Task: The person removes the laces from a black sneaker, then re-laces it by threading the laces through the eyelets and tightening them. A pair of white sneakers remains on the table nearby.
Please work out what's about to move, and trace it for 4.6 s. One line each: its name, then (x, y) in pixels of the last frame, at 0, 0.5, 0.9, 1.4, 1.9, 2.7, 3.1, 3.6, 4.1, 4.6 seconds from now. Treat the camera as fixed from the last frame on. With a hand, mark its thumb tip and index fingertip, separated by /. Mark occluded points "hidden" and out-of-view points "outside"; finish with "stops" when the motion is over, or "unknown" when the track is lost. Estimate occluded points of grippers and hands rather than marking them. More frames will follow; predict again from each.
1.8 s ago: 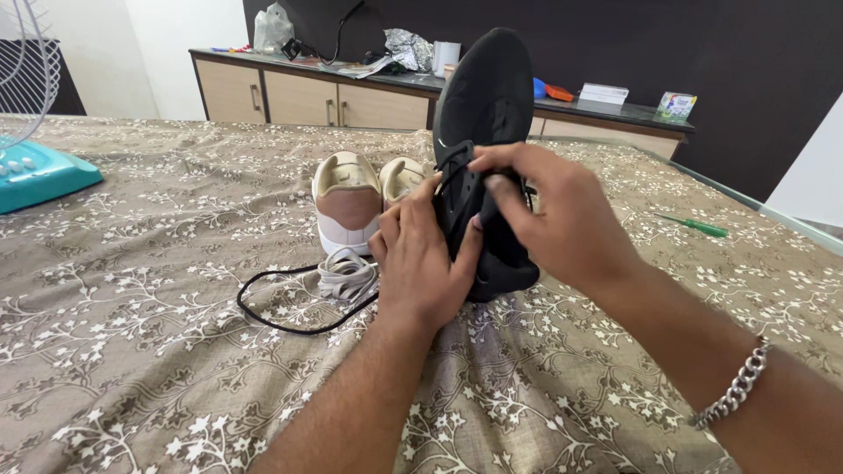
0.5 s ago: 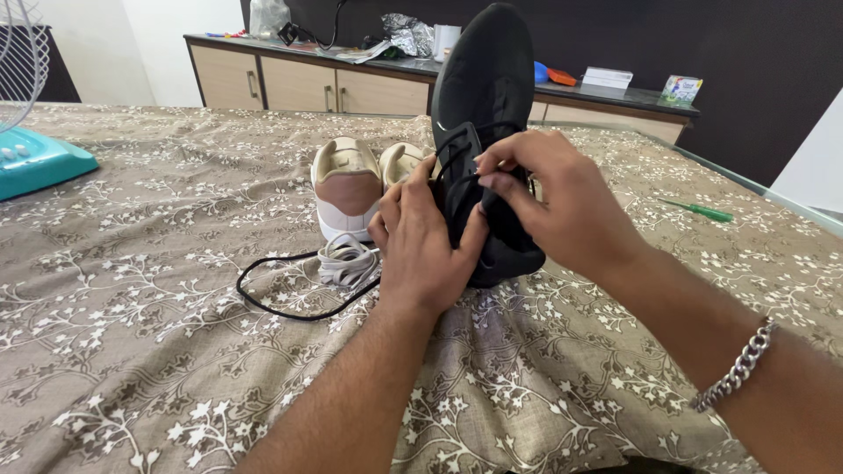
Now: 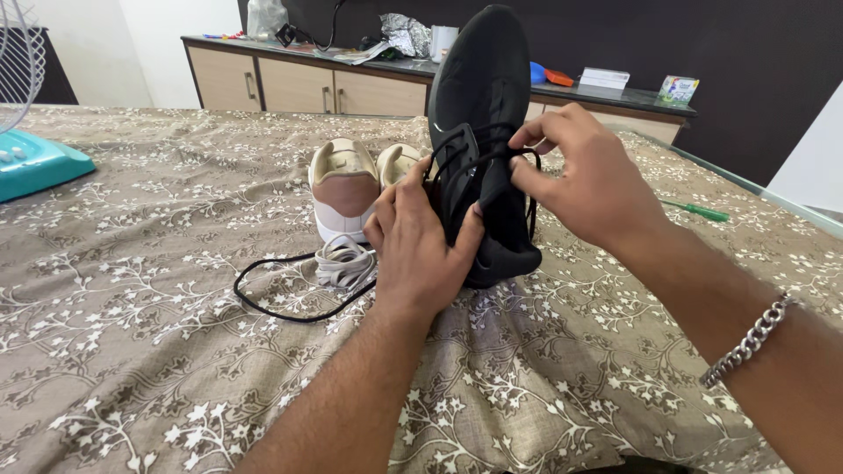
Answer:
black shoelace: (270, 312) (267, 312) (411, 237) (390, 232) (391, 231) (384, 246) (384, 245) (386, 251) (328, 221) (385, 275)
left hand: (477, 214)/(422, 158) (478, 218)/(422, 159) (479, 218)/(420, 162) (479, 219)/(417, 163) (477, 221)/(417, 162) (480, 218)/(417, 161) (479, 218)/(418, 161) (479, 227)/(416, 164) (415, 179)/(383, 144) (192, 115)/(98, 113)
right hand: (516, 171)/(521, 149) (503, 169)/(514, 156) (466, 195)/(469, 177) (513, 178)/(519, 150) (507, 175)/(515, 157) (518, 167)/(525, 138) (512, 174)/(516, 156) (502, 171)/(503, 158) (509, 174)/(527, 156) (502, 177)/(522, 165)

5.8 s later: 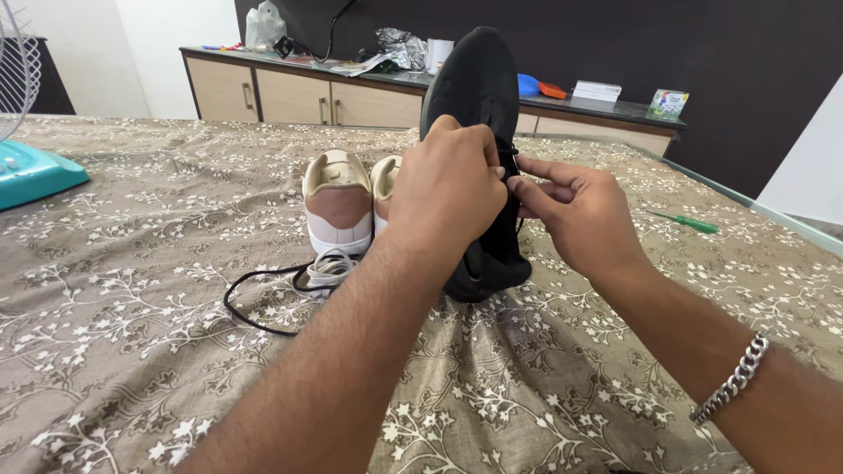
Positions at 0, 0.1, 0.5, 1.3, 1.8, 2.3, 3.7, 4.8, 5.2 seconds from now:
black sneaker: (495, 138) (496, 139) (474, 161) stops
black shoelace: (237, 313) (238, 314) (386, 264) (240, 295) (239, 291) (247, 287) (273, 241) (273, 233) (271, 231)
left hand: (494, 172)/(486, 168) (493, 162)/(482, 158) (308, 116)/(305, 121) (478, 187)/(455, 124) (471, 198)/(433, 147) (471, 204)/(430, 154) (465, 202)/(441, 160) (465, 204)/(441, 165) (471, 206)/(446, 168)
right hand: (514, 186)/(519, 163) (514, 181)/(511, 161) (510, 182)/(527, 173) (486, 169)/(485, 153) (483, 167)/(488, 157) (522, 149)/(529, 148) (508, 151)/(516, 130) (485, 164)/(494, 147) (497, 152)/(507, 144)

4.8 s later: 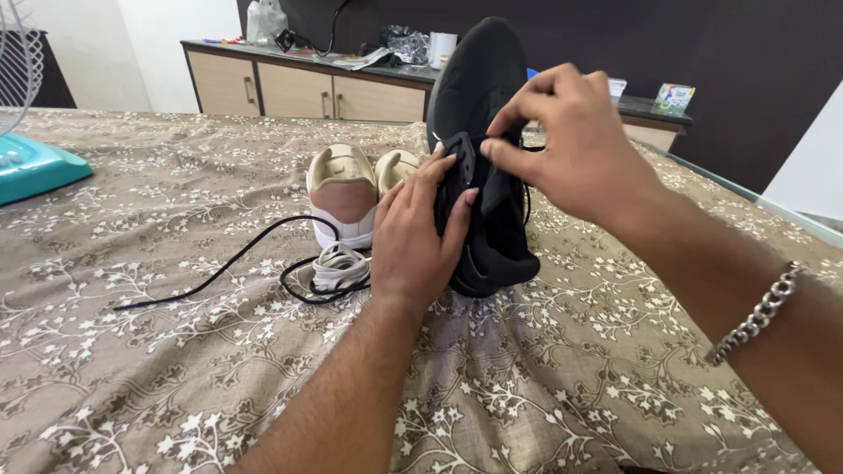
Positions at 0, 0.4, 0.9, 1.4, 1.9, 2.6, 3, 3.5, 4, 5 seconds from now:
black shoelace: (277, 225) (275, 224) (279, 222) (279, 223) (280, 223) (284, 222) (279, 224) (279, 240) (277, 241) (421, 285)
left hand: (471, 196)/(446, 157) (476, 198)/(451, 159) (475, 198)/(448, 167) (475, 198)/(454, 163) (478, 200)/(455, 158) (479, 200)/(460, 156) (481, 203)/(462, 160) (476, 200)/(452, 158) (475, 205)/(444, 174) (302, 252)/(294, 261)
right hand: (492, 155)/(500, 138) (503, 143)/(513, 135) (520, 129)/(535, 112) (486, 166)/(487, 156) (515, 146)/(524, 140) (501, 158)/(505, 146) (494, 156)/(503, 149) (529, 117)/(542, 113) (488, 161)/(493, 157) (484, 164)/(488, 159)

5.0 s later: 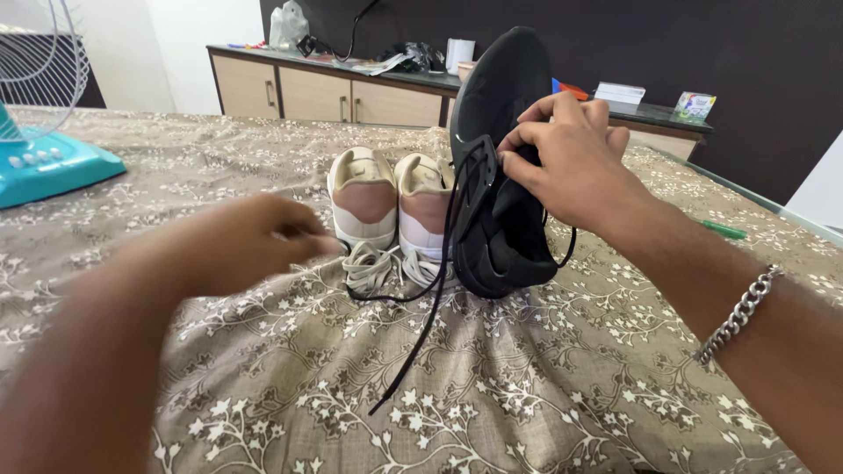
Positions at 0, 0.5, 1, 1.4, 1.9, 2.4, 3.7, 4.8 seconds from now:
black shoelace: (439, 284) (398, 291) (401, 272) (300, 161) (378, 290) (284, 329) stops
left hand: (326, 249)/(317, 258) (365, 306)/(364, 285) (368, 276)/(362, 272) (257, 155)/(249, 166) (440, 182)/(404, 114) (499, 178)/(487, 127) (493, 198)/(455, 139) (493, 201)/(451, 149)
right hand: (504, 167)/(508, 162) (506, 166)/(508, 161) (504, 164)/(507, 160) (503, 165)/(507, 160) (500, 174)/(501, 167) (521, 151)/(524, 149) (547, 143)/(553, 135) (519, 152)/(528, 138)

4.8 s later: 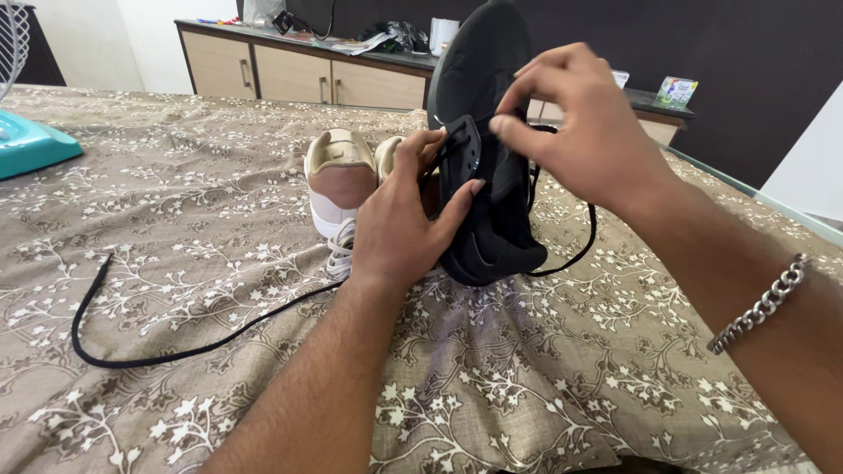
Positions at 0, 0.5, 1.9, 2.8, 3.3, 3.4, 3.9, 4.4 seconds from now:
black sneaker: (485, 142) (482, 138) (486, 138) (485, 141) (485, 139) (485, 138) (482, 142) (499, 174)
black shoelace: (258, 320) (258, 318) (259, 319) (259, 322) (258, 320) (259, 319) (252, 321) (197, 351)
left hand: (476, 184)/(431, 129) (474, 181)/(431, 129) (474, 182)/(431, 137) (472, 183)/(431, 139) (456, 177)/(430, 144) (456, 180)/(429, 147) (446, 137)/(431, 131) (515, 115)/(524, 103)
right hand: (503, 131)/(512, 118) (495, 144)/(494, 138) (533, 114)/(534, 109) (507, 130)/(512, 141) (522, 114)/(517, 121) (559, 97)/(556, 108) (638, 124)/(659, 114) (523, 144)/(532, 119)

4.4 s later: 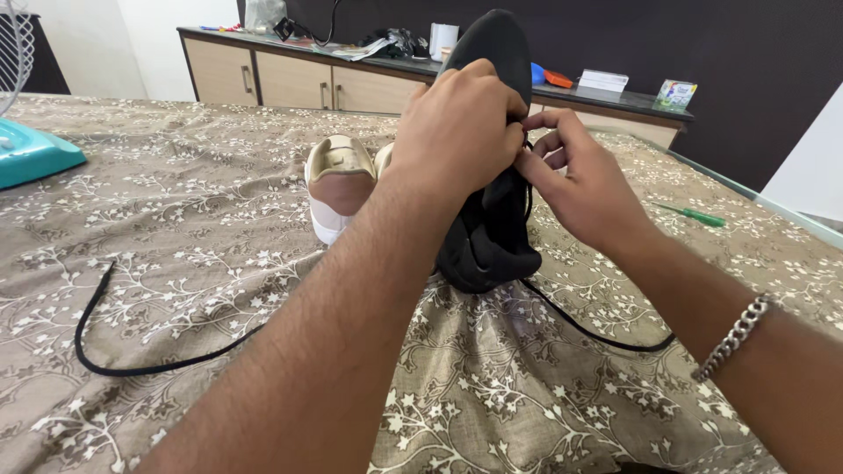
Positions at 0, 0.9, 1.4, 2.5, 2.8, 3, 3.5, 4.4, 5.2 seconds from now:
black sneaker: (495, 184) (491, 193) (495, 189) (499, 195) (501, 197) (488, 181) (482, 154) (491, 164) (492, 150)
black shoelace: (198, 359) (181, 366) (188, 365) (559, 138) (567, 140) (566, 251) (446, 128) (536, 149) (193, 356)
left hand: (510, 128)/(518, 116) (533, 138)/(522, 125) (517, 159)/(518, 131) (530, 139)/(525, 111) (543, 148)/(544, 135) (575, 101)/(548, 109) (422, 92)/(420, 113) (517, 136)/(507, 118) (477, 104)/(461, 106)
right hand: (518, 155)/(527, 130) (525, 162)/(536, 134) (530, 164)/(530, 140) (528, 166)/(516, 158) (527, 167)/(520, 171) (526, 167)/(521, 144) (519, 165)/(519, 132) (518, 163)/(514, 132) (531, 156)/(527, 130)

